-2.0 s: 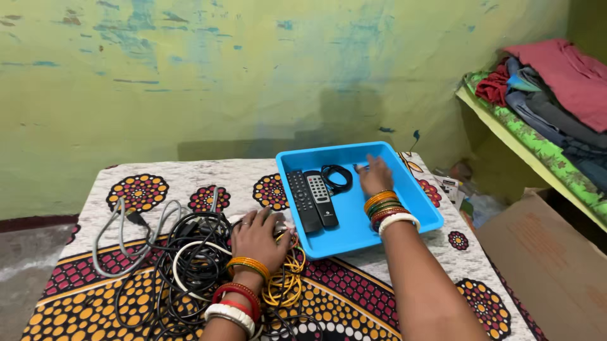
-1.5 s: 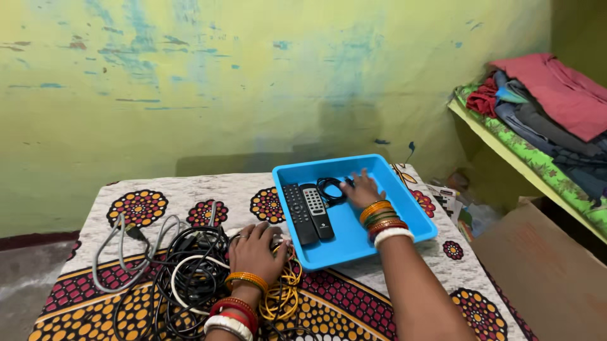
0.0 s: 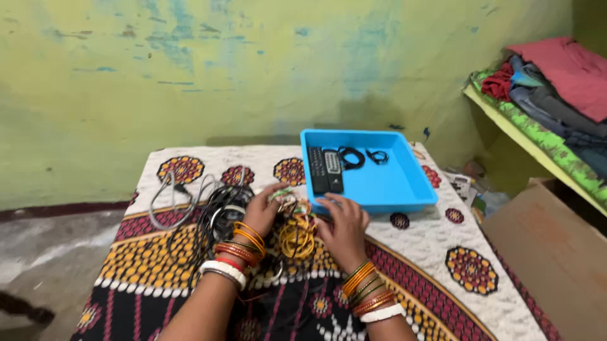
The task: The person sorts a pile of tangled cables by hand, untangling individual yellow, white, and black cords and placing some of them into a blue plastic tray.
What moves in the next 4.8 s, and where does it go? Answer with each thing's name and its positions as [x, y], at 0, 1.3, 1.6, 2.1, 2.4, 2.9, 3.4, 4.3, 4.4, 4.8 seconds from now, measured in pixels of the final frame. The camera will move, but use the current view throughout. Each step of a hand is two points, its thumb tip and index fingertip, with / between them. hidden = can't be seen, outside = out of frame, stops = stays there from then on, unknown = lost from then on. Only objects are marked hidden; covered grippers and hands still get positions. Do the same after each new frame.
yellow cable with green connectors: [297, 237] [297, 237] [297, 237] [299, 235] [301, 237] [294, 227] [304, 222] [298, 227] [297, 231] [300, 244]
tangle of black and white cables: [226, 223] [226, 231] [227, 229] [221, 229] [222, 220] [216, 226] [209, 218] [214, 227] stops
left hand: [282, 200]/[288, 185] [276, 244]/[261, 224] [282, 252]/[260, 220] [285, 225]/[280, 200] [283, 228]/[285, 213] [264, 209]/[260, 205] [246, 207]/[238, 193] [300, 206]/[302, 198] [304, 209]/[306, 207] [292, 218]/[307, 206]
right hand: [315, 221]/[319, 199] [360, 229]/[362, 224] [345, 231]/[354, 221] [298, 255]/[295, 243] [323, 220]/[319, 219] [352, 198]/[345, 196] [419, 186]/[409, 177] [317, 221]/[316, 211] [313, 224]/[316, 217] [308, 214]/[308, 195]

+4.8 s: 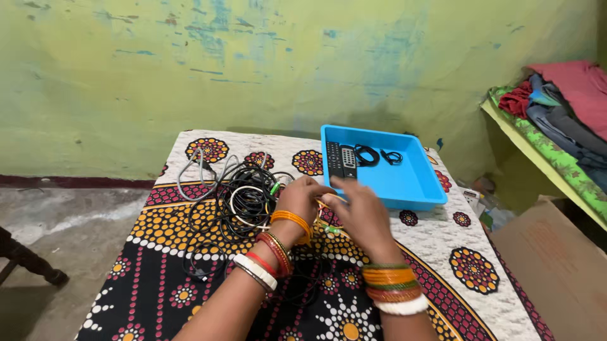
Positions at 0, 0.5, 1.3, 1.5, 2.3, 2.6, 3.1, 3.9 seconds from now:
yellow cable with green connectors: [320, 223] [303, 210] [292, 218] [286, 223] [316, 230] [316, 236] [320, 224] [328, 182]
tangle of black and white cables: [245, 204] [242, 206] [249, 202] [247, 203] [247, 205] [248, 205] [248, 204] [267, 216]
left hand: [314, 202]/[328, 193] [271, 186]/[273, 180] [272, 197]/[272, 198] [275, 200]/[274, 202] [297, 242]/[288, 221] [280, 223]/[279, 218] [275, 200]/[279, 199] [284, 193]/[295, 146]
right hand: [330, 195]/[331, 179] [379, 195]/[362, 192] [329, 213]/[343, 198] [285, 227]/[294, 219] [363, 216]/[364, 215] [346, 219]/[342, 219] [321, 217]/[320, 214] [329, 170]/[335, 165]

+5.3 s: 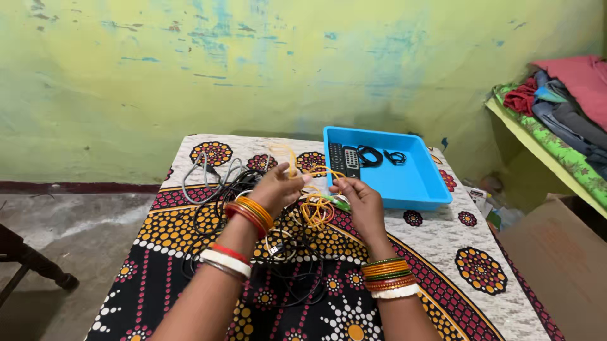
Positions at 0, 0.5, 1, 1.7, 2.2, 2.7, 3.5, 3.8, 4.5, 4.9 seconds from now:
yellow cable with green connectors: [313, 194] [317, 205] [312, 211] [315, 208] [313, 208] [315, 211] [329, 193] [328, 193] [333, 202] [342, 190]
left hand: [300, 175]/[301, 165] [318, 192]/[318, 181] [318, 181]/[315, 181] [315, 179]/[323, 175] [314, 182]/[322, 189] [324, 185]/[324, 189] [279, 168]/[283, 174] [256, 172]/[259, 176] [316, 176]/[312, 176] [323, 191]/[328, 177]
right hand: [343, 183]/[336, 183] [339, 193]/[328, 193] [330, 185]/[328, 174] [350, 186]/[345, 182] [340, 197]/[338, 188] [338, 190]/[337, 170] [385, 183]/[375, 182] [392, 189]/[382, 189] [365, 183]/[359, 181] [369, 177]/[357, 175]

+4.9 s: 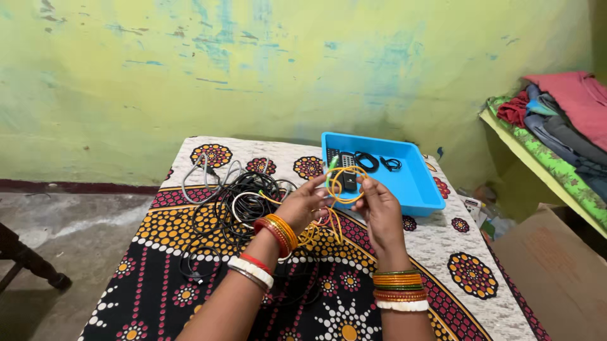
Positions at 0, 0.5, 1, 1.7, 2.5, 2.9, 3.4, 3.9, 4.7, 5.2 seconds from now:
yellow cable with green connectors: [340, 195] [328, 200] [339, 183] [319, 204] [314, 213] [311, 216] [314, 208] [341, 195] [322, 205] [318, 204]
left hand: [321, 196]/[327, 182] [308, 165]/[308, 174] [318, 185]/[330, 195] [313, 180]/[316, 192] [317, 181]/[314, 182] [313, 176]/[310, 176] [313, 181]/[310, 173] [308, 188]/[306, 196] [312, 187]/[325, 198] [304, 178]/[310, 184]
right hand: [367, 182]/[355, 180] [360, 188]/[351, 188] [355, 189]/[348, 186] [330, 201]/[326, 200] [335, 198]/[320, 198] [330, 200]/[317, 199] [336, 195]/[329, 195] [374, 187]/[364, 184] [346, 196]/[335, 194] [339, 201]/[328, 198]

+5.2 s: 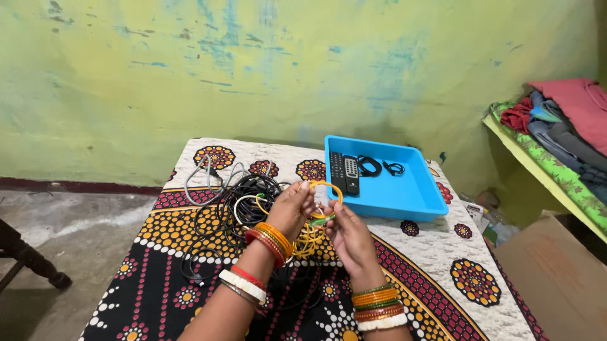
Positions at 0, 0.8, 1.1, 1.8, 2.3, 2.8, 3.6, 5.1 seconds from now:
yellow cable with green connectors: [321, 208] [319, 208] [318, 214] [339, 197] [359, 190] [340, 199] [336, 192] [324, 216]
left hand: [307, 182]/[313, 188] [309, 185]/[313, 190] [318, 184]/[319, 191] [312, 185]/[314, 191] [315, 204]/[315, 202] [346, 197]/[337, 162] [329, 193]/[333, 190] [318, 196]/[314, 198]
right hand: [342, 205]/[331, 202] [334, 205]/[326, 198] [330, 207]/[325, 193] [367, 191]/[355, 192] [387, 191]/[377, 188] [364, 195]/[352, 195] [351, 200]/[341, 195] [342, 201]/[345, 180]

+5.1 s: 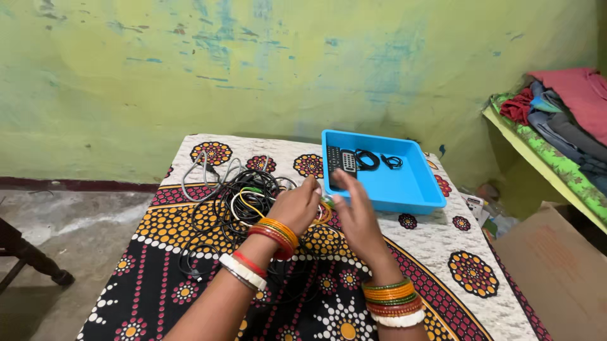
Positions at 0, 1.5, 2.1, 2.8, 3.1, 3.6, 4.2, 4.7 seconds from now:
yellow cable with green connectors: [322, 211] [341, 194] [312, 222] [311, 222] [317, 216] [347, 213] [348, 208] [351, 214]
left hand: [317, 191]/[313, 193] [300, 170]/[302, 171] [310, 173]/[317, 182] [285, 168]/[306, 160] [284, 167]/[303, 156] [326, 203]/[325, 205] [281, 193]/[287, 200] [248, 194]/[251, 196]
right hand: [340, 196]/[343, 174] [371, 184]/[358, 188] [317, 207]/[304, 211] [316, 205]/[304, 200] [327, 202]/[314, 205] [362, 196]/[345, 195] [371, 203]/[364, 196] [375, 215]/[367, 209]

